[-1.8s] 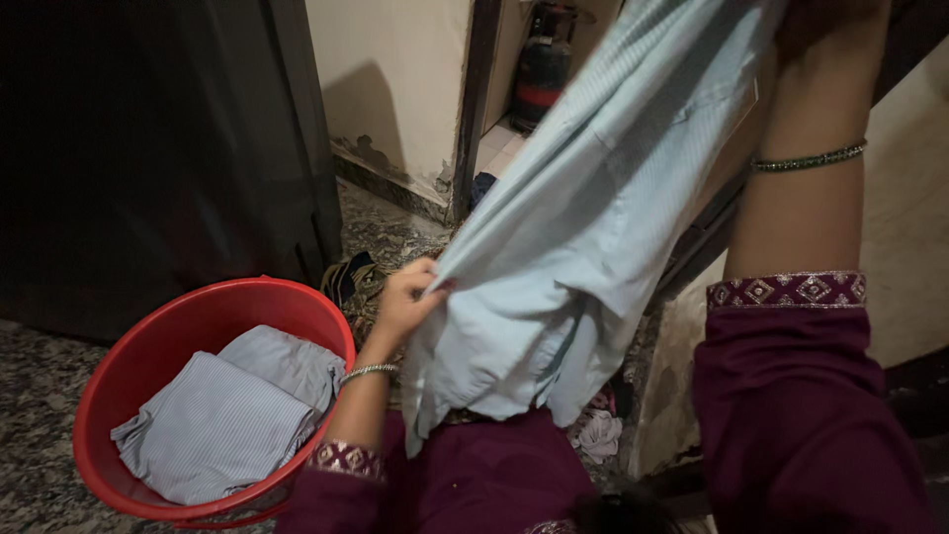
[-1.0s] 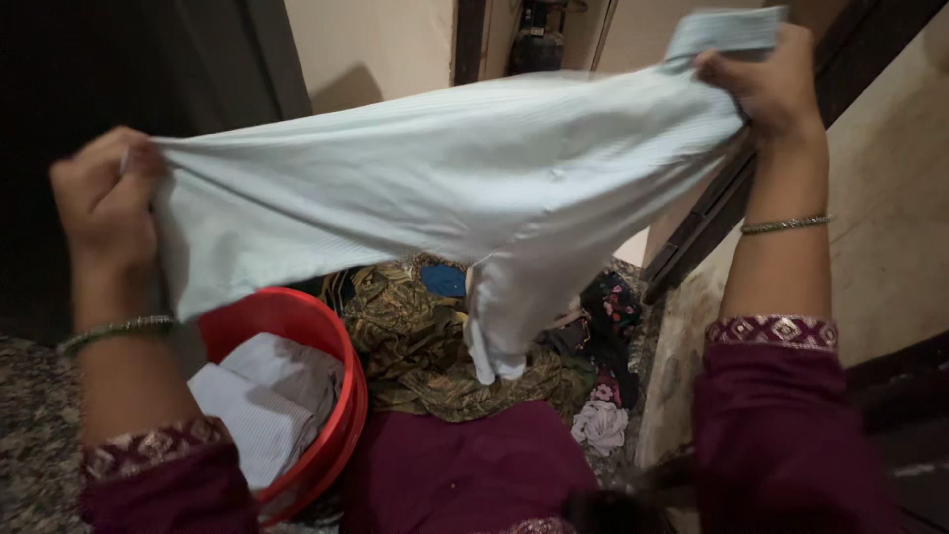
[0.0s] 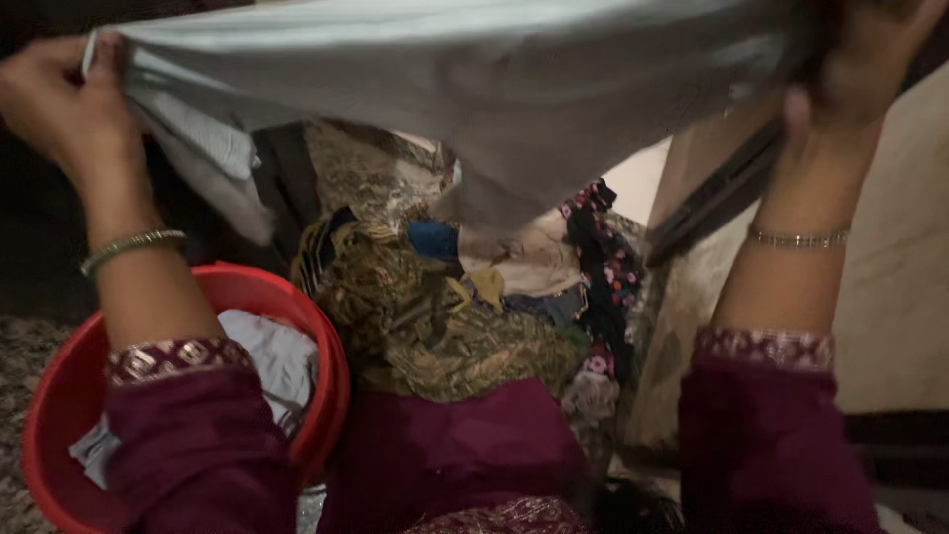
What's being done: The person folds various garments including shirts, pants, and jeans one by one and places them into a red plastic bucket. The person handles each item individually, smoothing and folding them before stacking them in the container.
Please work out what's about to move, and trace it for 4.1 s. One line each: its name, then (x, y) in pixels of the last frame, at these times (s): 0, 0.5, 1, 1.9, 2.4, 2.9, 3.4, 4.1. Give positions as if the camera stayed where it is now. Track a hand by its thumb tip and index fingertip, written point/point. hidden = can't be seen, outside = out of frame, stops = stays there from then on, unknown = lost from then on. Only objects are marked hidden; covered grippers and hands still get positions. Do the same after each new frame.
light blue striped shirt: (489, 82) (477, 344) (490, 309) (498, 272) (494, 258) (501, 258) (528, 402) (521, 371)
left hand: (116, 56)/(110, 64) (302, 269)/(303, 269) (458, 212)/(460, 203) (433, 266)/(468, 299) (461, 318)/(467, 275) (461, 283)/(467, 270) (470, 391)/(477, 379) (496, 378)/(475, 380)

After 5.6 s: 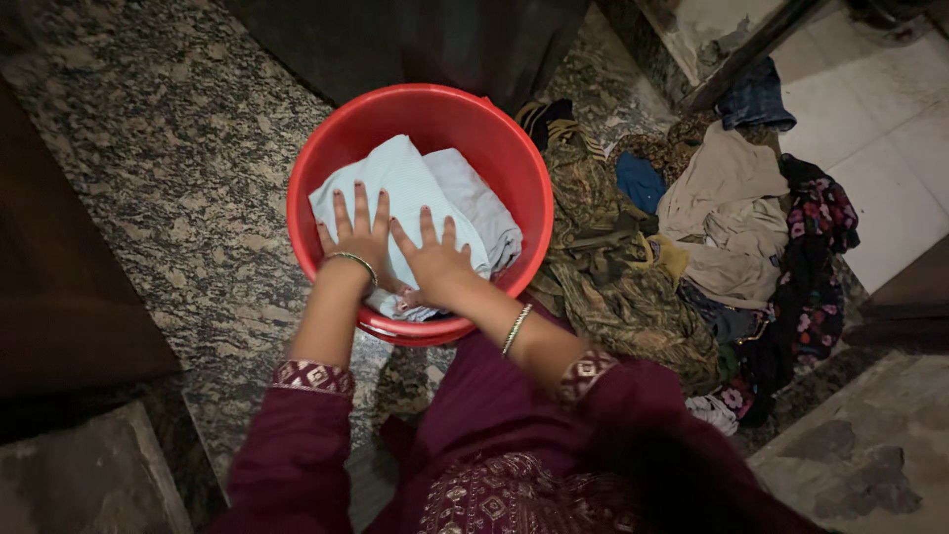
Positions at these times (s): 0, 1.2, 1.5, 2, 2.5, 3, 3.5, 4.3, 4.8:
beige trousers: (727, 215) (727, 215) (727, 215) (729, 211) (793, 234) (858, 323) (630, 285) (608, 275) (635, 281)
left hand: (405, 300)/(383, 190) (645, 207)/(625, 180) (709, 230)/(697, 213) (680, 246)/(670, 236) (773, 309)/(774, 242) (856, 251)/(885, 230) (635, 301)/(624, 290) (565, 340)/(560, 309) (582, 285)/(587, 254)
right hand: (405, 306)/(392, 217) (677, 259)/(683, 243) (716, 250)/(729, 244) (728, 253)/(742, 246) (896, 247)/(907, 248) outside (736, 353)/(723, 352) (686, 279)/(706, 259) (723, 254)/(740, 234)

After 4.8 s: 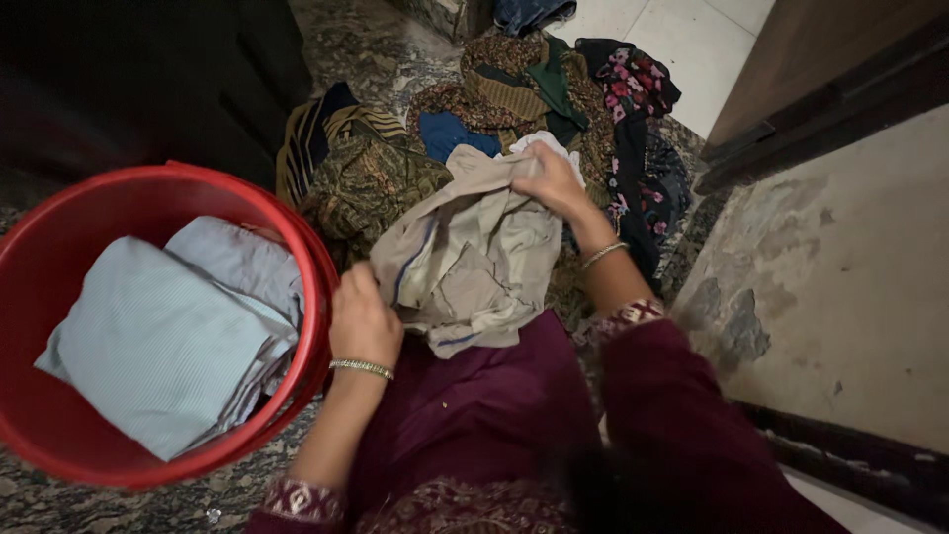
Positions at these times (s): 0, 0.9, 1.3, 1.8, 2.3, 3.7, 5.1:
beige trousers: (467, 252) (445, 251) (484, 249) (501, 238) (542, 336) outside outside
left hand: (386, 307)/(372, 275) (199, 258)/(179, 235) (256, 237)/(235, 234) (211, 191)/(213, 136) (123, 367)/(127, 310) (566, 90)/outside (491, 150)/(464, 139)
right hand: (522, 188)/(528, 159) (603, 238)/(593, 232) (751, 180)/(780, 138) (897, 188)/(876, 128) outside unknown

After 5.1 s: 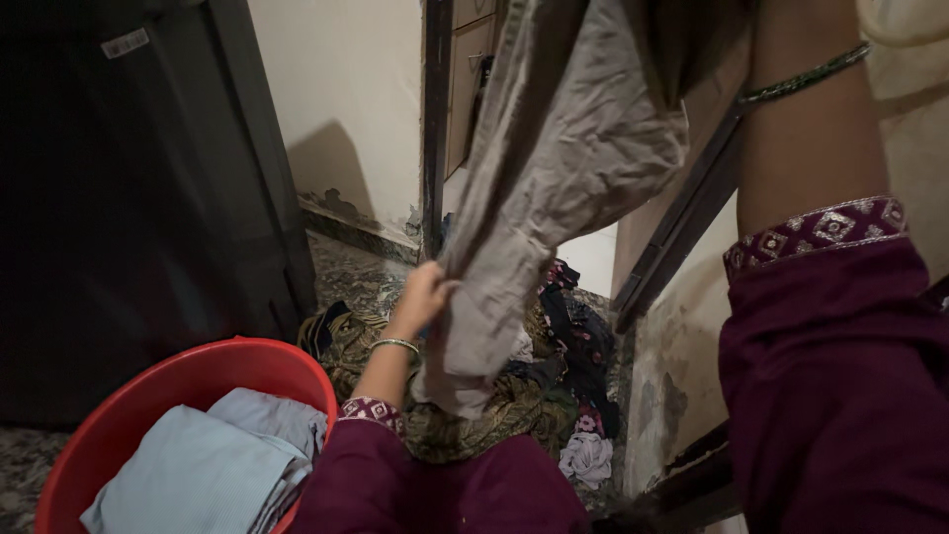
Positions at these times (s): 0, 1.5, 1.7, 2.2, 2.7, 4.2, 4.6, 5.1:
beige trousers: (556, 178) (369, 449) (351, 455) (324, 459) (472, 341) (458, 429) (450, 430) (405, 450)
left hand: (453, 279)/(437, 277) (208, 468)/(193, 436) (151, 502)/(152, 473) outside/(59, 498) (419, 269)/(416, 260) (458, 433)/(429, 411) (410, 445)/(398, 435) (360, 452)/(354, 477)

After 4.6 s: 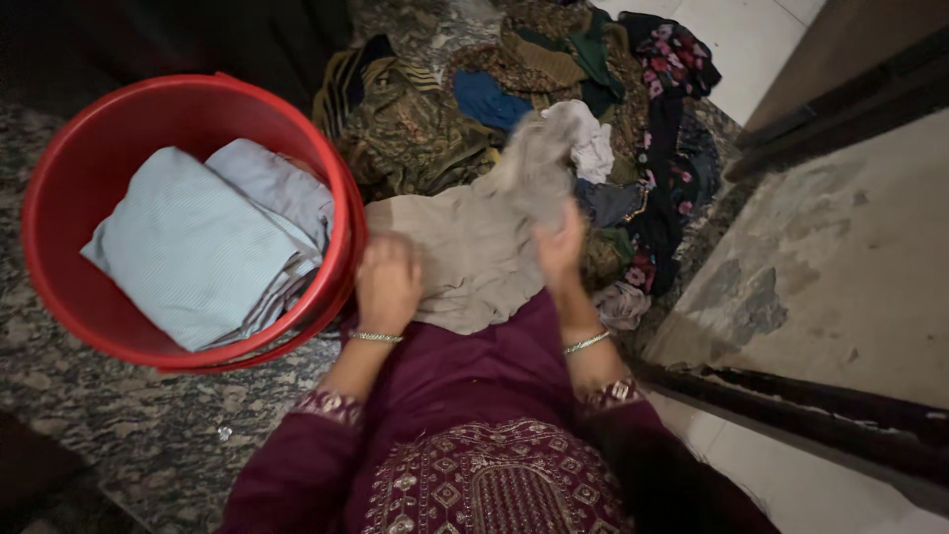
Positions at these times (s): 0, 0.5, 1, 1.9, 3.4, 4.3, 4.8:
beige trousers: (467, 245) (413, 253) (436, 173) (202, 232) (180, 214) stops
white undershirt: (586, 141) (586, 141) (586, 141) (586, 141) (548, 145) (575, 134) (522, 163)
left hand: (419, 260)/(406, 243) (362, 247)/(355, 265) (287, 204)/(327, 193) (196, 308)/(105, 246) (488, 131)/(478, 120) (553, 104)/(518, 51) (470, 74)/(479, 58)
right hand: (535, 225)/(557, 195) (379, 332)/(378, 259) (450, 181)/(473, 144) (284, 265)/(208, 212) (573, 165)/(585, 170) (640, 70)/(618, 57) (580, 120)/(591, 108)

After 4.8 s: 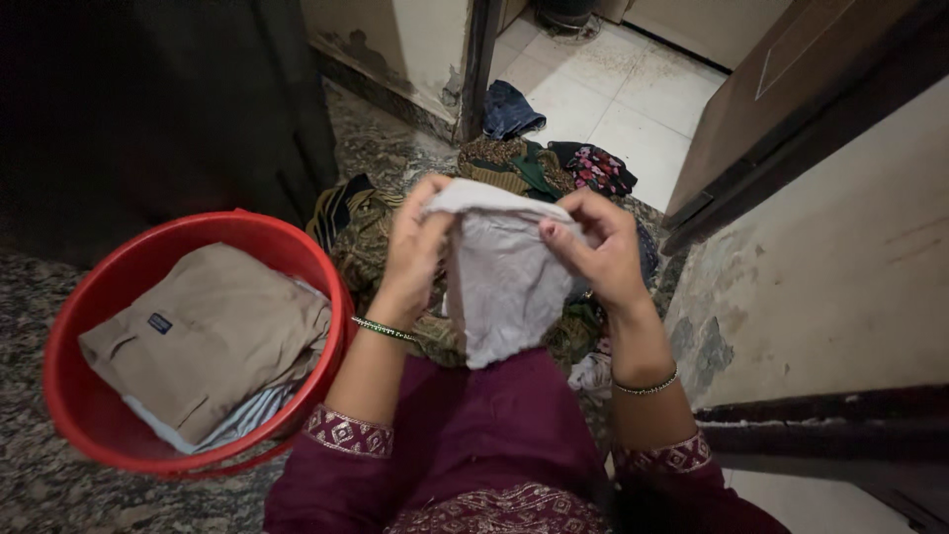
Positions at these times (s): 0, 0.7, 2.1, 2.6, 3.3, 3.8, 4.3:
white undershirt: (501, 267) (455, 246) (479, 320) (477, 305) (560, 312) (523, 309) (418, 360)
left hand: (456, 208)/(462, 198) (231, 98)/(220, 64) (389, 284)/(392, 263) (398, 352)/(405, 345) (344, 205)/(347, 216) (504, 268)/(501, 254) (370, 268)/(382, 257)
right hand: (539, 233)/(546, 224) (652, 188)/(639, 169) (584, 313)/(576, 295) (571, 365)/(570, 357) (775, 247)/(773, 238) (569, 283)/(545, 268) (464, 347)/(451, 299)

